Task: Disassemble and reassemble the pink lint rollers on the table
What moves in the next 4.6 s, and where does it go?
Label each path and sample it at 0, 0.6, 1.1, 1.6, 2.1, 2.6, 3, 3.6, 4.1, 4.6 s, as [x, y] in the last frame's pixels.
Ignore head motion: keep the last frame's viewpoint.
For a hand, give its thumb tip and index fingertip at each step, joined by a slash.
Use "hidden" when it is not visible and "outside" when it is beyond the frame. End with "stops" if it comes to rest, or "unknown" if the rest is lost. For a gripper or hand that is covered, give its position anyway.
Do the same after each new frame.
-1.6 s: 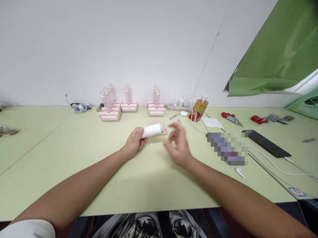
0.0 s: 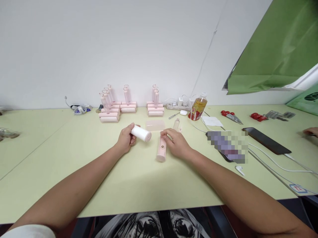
white adhesive roll: [141, 133] [145, 146] [146, 149] [147, 151] [152, 154] [146, 156] [147, 151] [148, 150] [147, 150] [146, 149]
pink roller frame: [162, 147] [159, 151] [157, 155] [156, 157] [159, 159] [150, 164] [147, 162] [148, 158] [150, 158] [152, 154]
left hand: [134, 123]/[139, 128] [144, 132]/[147, 134] [147, 132]/[149, 138] [149, 135]/[149, 141] [158, 150]/[155, 141] [155, 154]/[155, 144] [154, 157]/[160, 141] [156, 158]/[160, 148] [155, 157]/[159, 148] [154, 156]/[156, 148]
right hand: [165, 136]/[161, 137] [163, 139]/[157, 138] [161, 141]/[154, 139] [159, 144]/[151, 138] [159, 142]/[153, 132] [158, 150]/[154, 142] [156, 154]/[157, 145] [157, 148]/[158, 145] [155, 147]/[158, 143] [155, 142]/[156, 144]

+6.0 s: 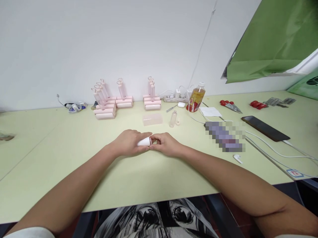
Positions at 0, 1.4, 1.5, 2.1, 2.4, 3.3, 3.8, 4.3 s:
white adhesive roll: [144, 141] [157, 125] [157, 124] [158, 123] [153, 130] [141, 130] stops
pink roller frame: [150, 143] [162, 129] [163, 128] [163, 127] [159, 134] [143, 137] [143, 135] hidden
clear roller handle: [173, 119] [173, 119] [173, 119] [173, 119] [173, 119] [173, 117] [173, 118] [151, 137]
left hand: [150, 148]/[151, 136] [121, 116]/[104, 100] [120, 116]/[104, 100] [119, 117]/[112, 104] [142, 128]/[138, 114] [142, 134]/[137, 131] [140, 130]/[139, 123] [153, 143]/[152, 135]
right hand: [150, 148]/[149, 146] [160, 129]/[163, 132] [161, 129]/[163, 131] [161, 127]/[164, 130] [157, 135]/[160, 136] [170, 124]/[174, 118] [171, 125]/[172, 126] [152, 144]/[148, 140]

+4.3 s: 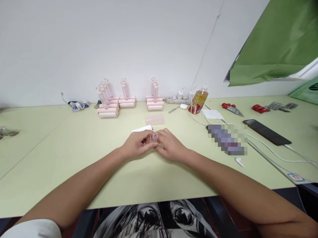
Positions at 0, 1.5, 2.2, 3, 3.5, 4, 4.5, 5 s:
white adhesive roll: [143, 129] [143, 129] [143, 129] [140, 131] [136, 117] [135, 119] [136, 121] [140, 122]
pink roller frame: hidden [147, 135] [147, 135] [146, 134] [139, 123] [140, 124] [142, 125] [146, 126]
clear roller handle: [155, 137] [153, 144] [153, 145] [154, 130] [155, 128] [154, 130] [155, 131] [157, 132]
pink looped handle cap: hidden [162, 143] [162, 144] [167, 133] [169, 133] [167, 135] stops
left hand: [155, 144]/[154, 135] [152, 148]/[145, 146] [152, 149]/[144, 148] [143, 132]/[140, 127] [137, 120]/[136, 127] [138, 121]/[137, 128] [141, 125]/[138, 127] [146, 128]/[144, 128]
right hand: [154, 145]/[151, 140] [158, 144]/[167, 148] [157, 147]/[166, 150] [163, 136]/[159, 135] [163, 137]/[160, 130] [161, 138]/[157, 128] stops

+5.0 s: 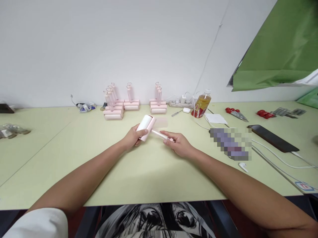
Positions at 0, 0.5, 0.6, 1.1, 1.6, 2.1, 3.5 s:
white adhesive roll: [144, 124] [149, 127] [145, 129] [148, 126] [150, 126] hidden hidden
pink roller frame: [149, 128] [153, 133] [150, 134] [152, 130] [154, 131] [159, 128] [159, 111]
clear roller handle: [160, 135] [161, 142] [161, 141] [160, 138] [162, 139] [166, 137] [159, 101]
pink looped handle cap: [171, 140] [172, 157] [175, 154] [173, 154] [172, 154] [173, 148] [160, 92]
translucent pink roller cover: [161, 122] [161, 122] [161, 122] [154, 116] [148, 121] [157, 124] [158, 115]
left hand: [149, 130]/[147, 130] [145, 120]/[149, 127] [142, 115]/[146, 119] [149, 124]/[147, 118] [145, 128]/[147, 123] [151, 138]/[147, 119] [153, 117]/[146, 111]
right hand: [163, 141]/[159, 133] [163, 149]/[163, 148] [164, 149]/[165, 148] [162, 145]/[165, 146] [162, 144]/[165, 146] [163, 136]/[167, 142] [159, 159]/[158, 157]

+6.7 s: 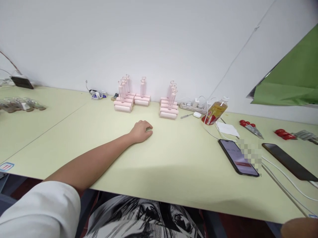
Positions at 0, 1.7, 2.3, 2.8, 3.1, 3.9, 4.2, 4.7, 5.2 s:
pink lint roller: [142, 99] hidden [163, 123] [160, 126] [161, 126] [160, 127] [161, 129] [161, 127] [162, 126]
translucent pink roller cover: [142, 102] hidden [165, 125] [165, 127] [166, 127] [165, 128] [166, 129] [167, 128] [168, 126]

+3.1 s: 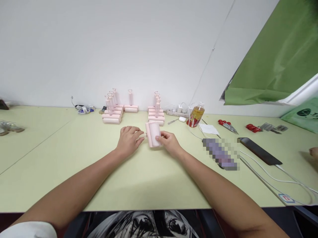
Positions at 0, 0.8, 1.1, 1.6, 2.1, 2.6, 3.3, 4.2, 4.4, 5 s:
pink lint roller: [149, 134] [149, 136] [150, 137] [151, 135] [151, 134] [151, 133] [148, 131] [143, 123] [143, 122] [154, 132]
translucent pink roller cover: [155, 134] [155, 136] [156, 136] [157, 135] [157, 133] [157, 133] [161, 130] [167, 127] [165, 131] hidden
left hand: [143, 138]/[144, 134] [142, 137]/[142, 134] [142, 139]/[143, 135] [139, 137]/[139, 134] [138, 135]/[139, 132] [138, 134]/[139, 131] [135, 132]/[136, 130] [130, 128]/[130, 125] [131, 129]/[131, 125] [139, 134]/[140, 130]
right hand: [156, 137]/[154, 135] [155, 140]/[156, 134] [156, 138]/[157, 137] [157, 137]/[158, 135] [157, 136]/[157, 133] [158, 136]/[157, 133] [162, 132]/[161, 130] [171, 133]/[170, 123] [170, 135]/[167, 126] [161, 133]/[160, 126]

